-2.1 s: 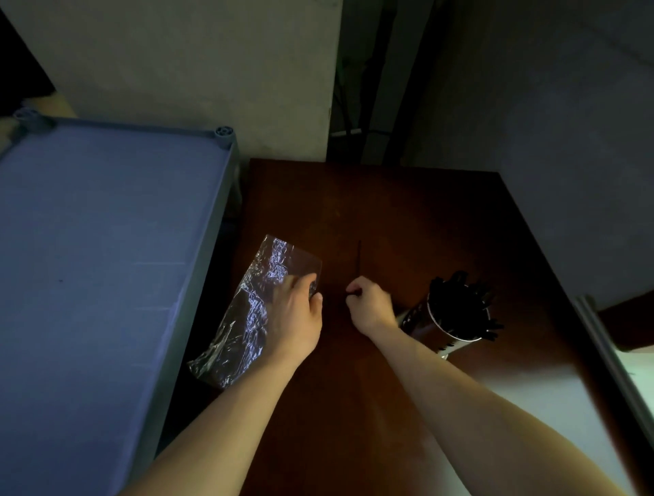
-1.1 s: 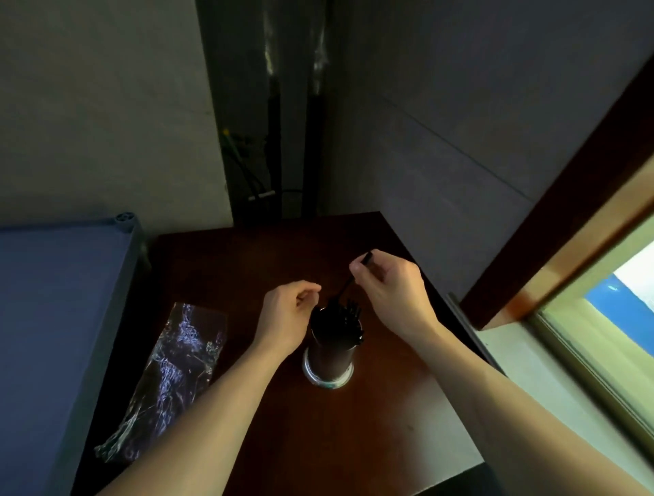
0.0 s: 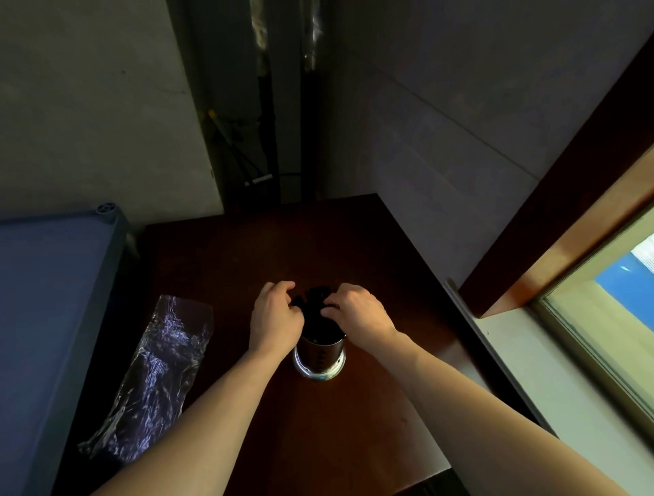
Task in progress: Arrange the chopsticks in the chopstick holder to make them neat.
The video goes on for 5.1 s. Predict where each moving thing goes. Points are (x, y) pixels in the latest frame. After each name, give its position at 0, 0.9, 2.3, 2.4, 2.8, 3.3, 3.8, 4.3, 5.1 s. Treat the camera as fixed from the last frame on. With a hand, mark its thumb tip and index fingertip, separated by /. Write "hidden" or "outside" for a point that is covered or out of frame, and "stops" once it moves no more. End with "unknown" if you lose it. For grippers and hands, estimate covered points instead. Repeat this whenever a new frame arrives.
small bunch of black chopsticks: hidden hidden hidden hidden hidden hidden (331, 283) (326, 253) (370, 254)
left hand: (290, 306)/(290, 278) (321, 328)/(297, 278) (315, 317)/(297, 276) (313, 310)/(304, 277) (304, 318)/(294, 282) (295, 318)/(286, 280) (346, 279)/(347, 282) (304, 233)/(311, 235) (262, 270)/(267, 264)
right hand: (322, 305)/(323, 297) (334, 321)/(342, 276) (331, 310)/(330, 274) (327, 302)/(322, 282) (327, 298)/(326, 294) (323, 299)/(322, 298) (323, 252)/(322, 252) (382, 257)/(373, 258) (391, 232)/(381, 241)

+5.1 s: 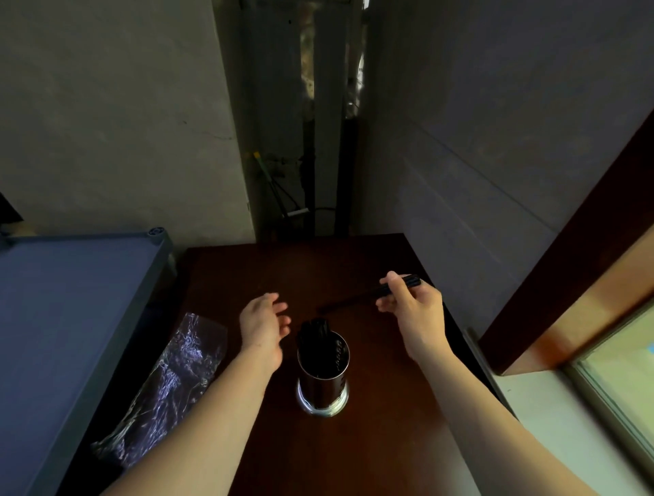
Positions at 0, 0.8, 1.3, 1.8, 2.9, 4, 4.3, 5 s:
small bunch of black chopsticks: (370, 295) (344, 338) hidden hidden hidden hidden hidden hidden
bunch of black chopsticks: hidden hidden hidden hidden (296, 313) (324, 296) (332, 287) (355, 308)
left hand: (270, 300)/(276, 294) (297, 346)/(294, 318) (310, 340)/(313, 316) (310, 336)/(314, 320) (272, 277)/(280, 272) (269, 287)/(274, 281) (282, 299)/(285, 293) (282, 324)/(289, 318)
right hand: (391, 274)/(382, 282) (338, 341)/(344, 346) (335, 344)/(345, 321) (341, 334)/(347, 329) (333, 320)/(348, 318) (357, 300)/(350, 292) (343, 302)/(350, 272) (351, 294)/(343, 307)

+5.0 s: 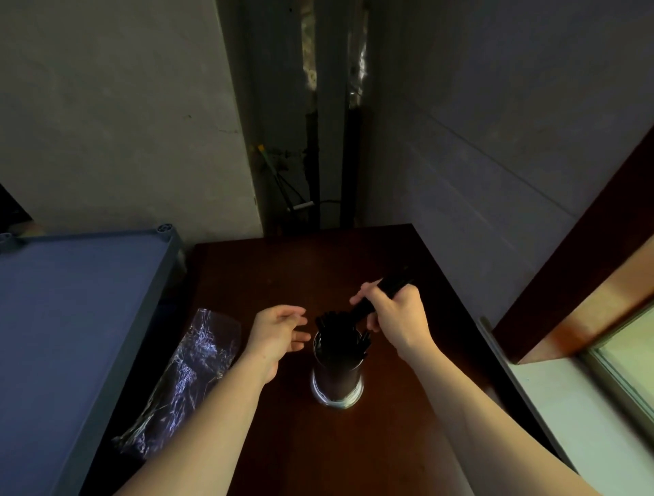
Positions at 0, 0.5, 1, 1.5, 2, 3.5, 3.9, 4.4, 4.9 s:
bunch of black chopsticks: (372, 300) (348, 323) (338, 333) hidden hidden hidden hidden hidden hidden
small bunch of black chopsticks: hidden hidden hidden hidden hidden (351, 316) (336, 301) (327, 277) (376, 281)
large bundle of black chopsticks: (339, 336) (339, 336) (325, 327) (329, 329) (343, 337) stops
left hand: (297, 317)/(304, 311) (307, 325)/(309, 309) (314, 335)/(314, 307) (309, 333)/(310, 308) (316, 330)/(314, 311) (362, 303)/(363, 301) (340, 287)/(347, 287) (308, 264)/(312, 266) (299, 289)/(299, 291)
right hand: (367, 286)/(359, 299) (335, 326)/(339, 336) (324, 347)/(331, 346) (330, 340)/(330, 325) (371, 318)/(366, 312) (342, 280)/(342, 284) (351, 273)/(352, 266) (364, 287)/(354, 282) (388, 269)/(381, 274)

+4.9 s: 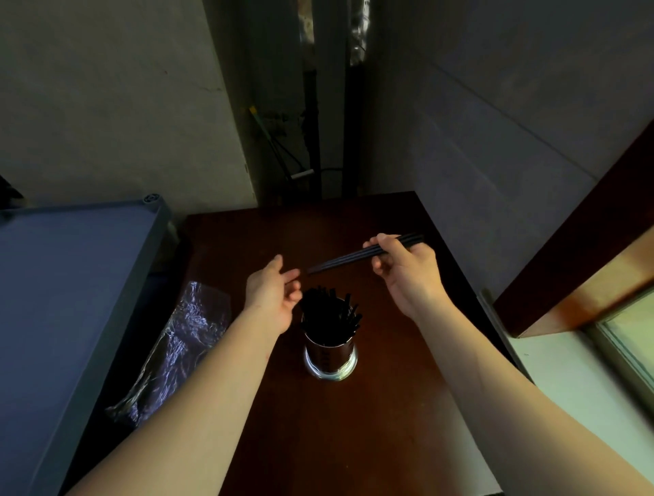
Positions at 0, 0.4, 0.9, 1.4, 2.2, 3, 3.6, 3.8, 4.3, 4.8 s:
small bunch of black chopsticks: (366, 253) (355, 284) (345, 302) hidden hidden hidden hidden hidden hidden hidden
left hand: (284, 261)/(285, 264) (292, 289)/(296, 275) (309, 293)/(313, 285) (303, 288)/(308, 284) (323, 326)/(321, 278) (318, 298)/(328, 285) (328, 316)/(310, 265) (325, 303)/(327, 277) (323, 301)/(320, 269) (323, 302)/(319, 273)
right hand: (380, 239)/(371, 244) (345, 281)/(344, 286) (332, 306)/(330, 305) (332, 311)/(332, 288) (331, 325)/(342, 278) (333, 300)/(330, 286) (334, 319)/(341, 267) (332, 304)/(327, 274) (337, 304)/(333, 288) (338, 302)/(337, 273)

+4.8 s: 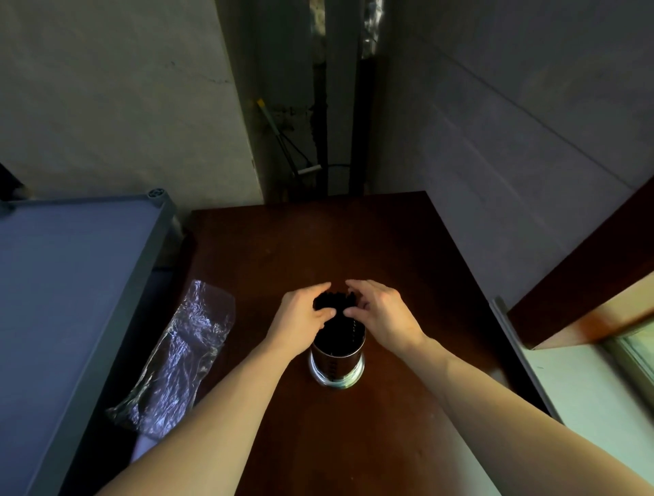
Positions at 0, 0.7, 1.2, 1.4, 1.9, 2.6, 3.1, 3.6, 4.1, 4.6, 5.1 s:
pair of black chopsticks: hidden hidden hidden hidden hidden (350, 303) (347, 274) (351, 259) (379, 285) (360, 305) hidden
left hand: (332, 309)/(328, 278) (326, 304)/(324, 278) (319, 289)/(322, 281) (323, 291)/(324, 277) (321, 291)/(325, 277) (325, 292)/(326, 275) (358, 262)/(358, 262) (329, 251)/(336, 252) (286, 287)/(294, 283) (319, 305)/(315, 276) (326, 304)/(323, 281)
right hand: (347, 309)/(347, 278) (349, 299)/(346, 287) (347, 300)/(346, 286) (351, 299)/(347, 284) (346, 298)/(346, 295) (349, 283)/(347, 278) (365, 249)/(370, 231) (377, 263)/(365, 264) (375, 267)/(370, 283) (351, 309)/(355, 303) (345, 317)/(356, 281)

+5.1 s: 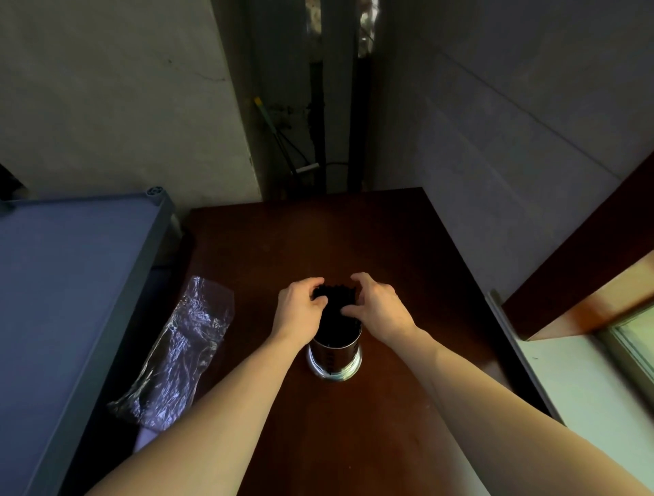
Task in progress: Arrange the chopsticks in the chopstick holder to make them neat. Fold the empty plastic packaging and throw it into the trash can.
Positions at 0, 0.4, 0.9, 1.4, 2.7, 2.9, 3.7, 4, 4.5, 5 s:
clear plastic bag: (180, 353) (180, 353) (180, 353) (189, 348) (207, 327) (194, 325) (211, 296) (220, 300) (211, 266) (216, 243)
left hand: (323, 297)/(320, 274) (324, 291)/(318, 267) (219, 296)/(215, 278) (166, 369)/(164, 358) (175, 345)/(146, 340) (134, 294)/(144, 291) (114, 204)/(130, 201) (87, 187)/(95, 176) (113, 192)/(83, 121) (61, 150)/(103, 132)
right hand: (342, 309)/(353, 275) (331, 301)/(351, 270) (242, 300)/(255, 275) (206, 353)/(226, 344) (225, 316)/(218, 309) (214, 301)/(208, 299) (230, 198)/(215, 185) (236, 179)/(205, 178) (225, 165)/(245, 129) (223, 171)/(218, 163)

